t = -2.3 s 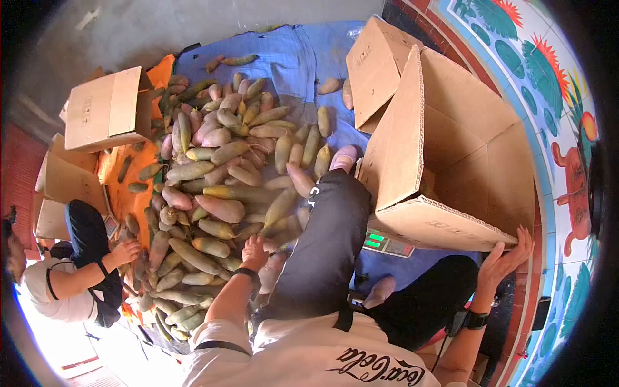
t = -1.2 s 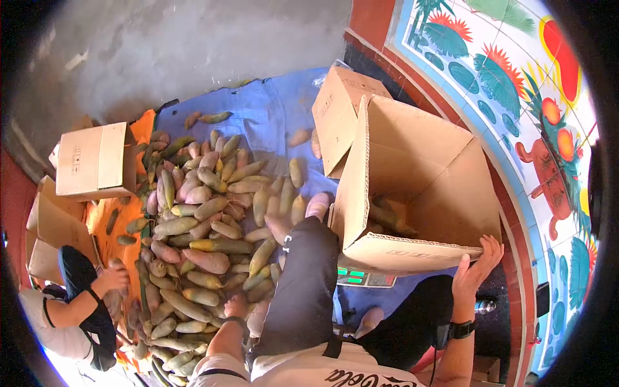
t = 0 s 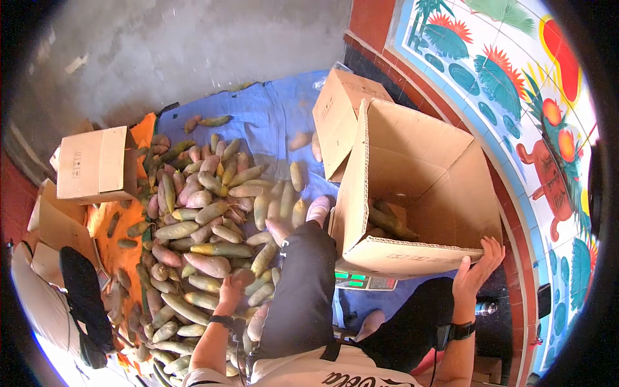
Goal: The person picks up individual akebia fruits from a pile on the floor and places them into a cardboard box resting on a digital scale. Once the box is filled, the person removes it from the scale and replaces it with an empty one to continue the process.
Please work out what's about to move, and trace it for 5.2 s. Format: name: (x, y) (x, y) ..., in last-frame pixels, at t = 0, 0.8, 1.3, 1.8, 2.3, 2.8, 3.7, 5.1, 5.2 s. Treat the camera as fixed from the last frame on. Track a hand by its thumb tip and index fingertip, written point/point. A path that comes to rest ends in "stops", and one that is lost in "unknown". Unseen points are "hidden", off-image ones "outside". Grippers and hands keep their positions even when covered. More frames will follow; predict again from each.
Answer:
plump pink akebia fruit: (242, 281) (394, 216) hidden hidden hidden hidden hidden hidden hidden
left hand: (244, 286)/(239, 280) (379, 247)/(378, 203) (329, 238)/(343, 225) (242, 272)/(242, 271) (251, 295)/(244, 286) (256, 286)/(252, 283) (255, 264)/(258, 270) (388, 248)/(394, 241) (385, 252)/(393, 244)

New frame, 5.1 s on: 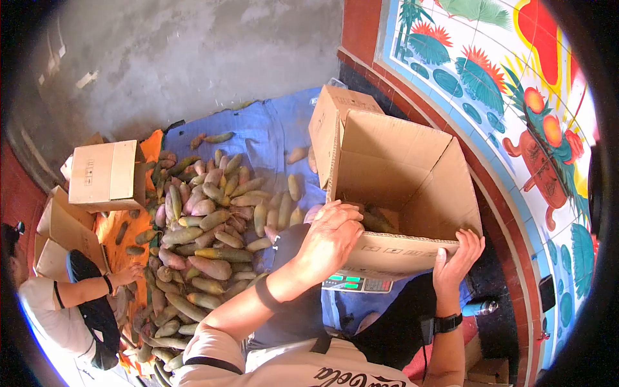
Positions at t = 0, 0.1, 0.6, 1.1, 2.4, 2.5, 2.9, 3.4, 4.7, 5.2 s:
long pink akebia fruit: (259, 322) (259, 322) (259, 322) (259, 322) hidden hidden hidden (255, 327) (230, 288) (230, 288)
left hand: (356, 231)/(360, 224) (354, 235)/(359, 226) (272, 241)/(274, 229) (244, 305)/(242, 306) (267, 309)/(264, 307) (271, 312)/(268, 309) (274, 312)/(270, 308) (261, 322)/(256, 314) (215, 309)/(211, 296) (212, 304)/(211, 300)

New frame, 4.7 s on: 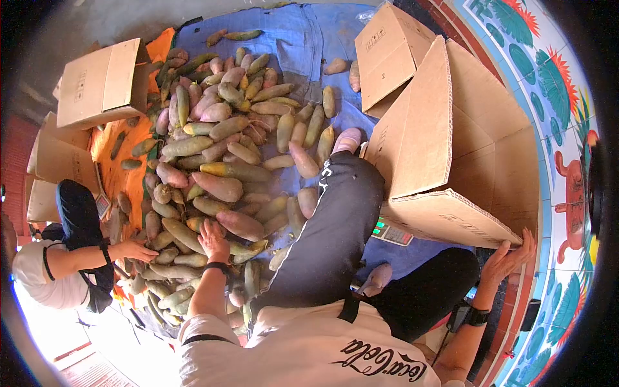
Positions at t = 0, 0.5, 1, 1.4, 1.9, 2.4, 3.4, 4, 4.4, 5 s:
thick pale green akebia fruit: hidden hidden hidden (269, 156) (488, 182) hidden hidden hidden hidden hidden
left hand: (219, 239)/(216, 224) (215, 232)/(215, 227) (236, 221)/(223, 205) (270, 167)/(245, 147) (470, 211)/(489, 152) (461, 210)/(470, 168) (236, 254)/(227, 244) (230, 253)/(228, 240) (212, 256)/(209, 245) (193, 239)/(191, 233)

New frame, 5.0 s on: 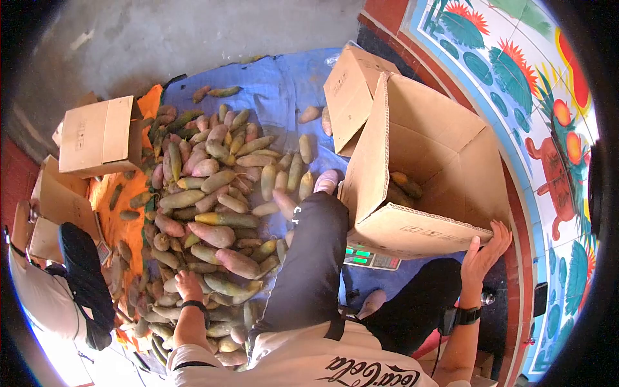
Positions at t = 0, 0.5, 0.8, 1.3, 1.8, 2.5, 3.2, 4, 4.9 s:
long gray-green akebia fruit: (184, 282) (179, 271) (201, 245) (284, 172) (455, 209) hidden hidden hidden hidden
left hand: (192, 282)/(191, 277) (185, 270)/(181, 264) (198, 244)/(190, 233) (241, 192)/(230, 171) (417, 217)/(427, 193) (353, 200)/(345, 170) (346, 205)/(339, 180) (350, 207)/(345, 183) (286, 186)/(288, 174)
right hand: (478, 235)/(496, 221) (479, 235)/(495, 222) (478, 236)/(495, 224) (477, 237)/(495, 224) (476, 238)/(496, 225) (473, 236)/(494, 225) (474, 235)/(494, 223) (465, 251)/(485, 241) (465, 251)/(481, 240)

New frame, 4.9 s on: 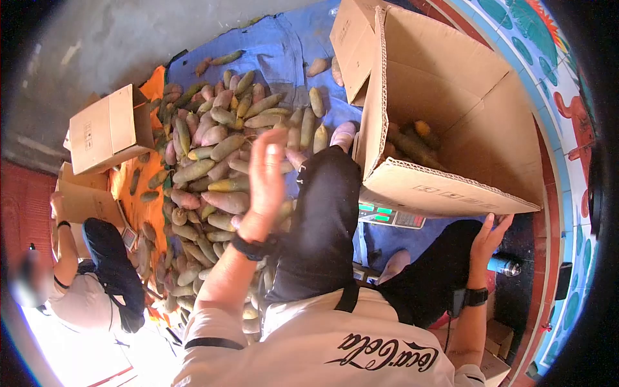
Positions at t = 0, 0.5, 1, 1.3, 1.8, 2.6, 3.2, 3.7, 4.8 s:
tapered green and yellow akebia fruit: (266, 256) (266, 256) (266, 256) (266, 256) (265, 255) (305, 105) (457, 163) hidden hidden
left hand: (274, 145)/(279, 132) (228, 229)/(227, 227) (239, 260)/(237, 246) (244, 257)/(242, 245) (263, 263)/(250, 251) (312, 165)/(291, 115) (333, 128)/(329, 100) (253, 192)/(253, 191) (252, 233)/(249, 235)

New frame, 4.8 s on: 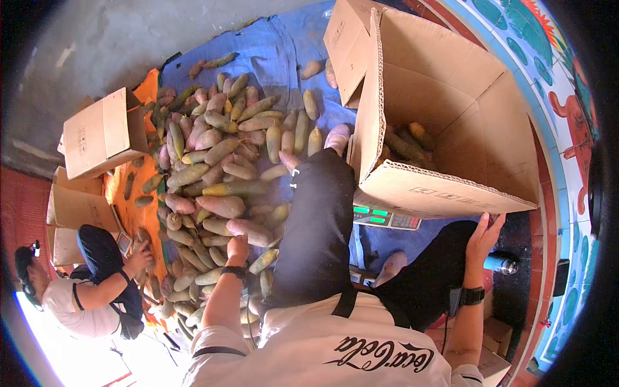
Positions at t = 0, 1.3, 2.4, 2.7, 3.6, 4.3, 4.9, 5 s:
mottled yellow-green akebia fruit: (263, 261) (263, 261) (268, 255) (267, 248) (265, 202) (440, 141) hidden hidden
left hand: (248, 237)/(244, 239) (247, 245)/(243, 244) (270, 260)/(266, 254) (272, 258)/(273, 254) (258, 202)/(246, 190) (364, 147)/(328, 91) (316, 159)/(311, 136) (300, 166)/(298, 148)

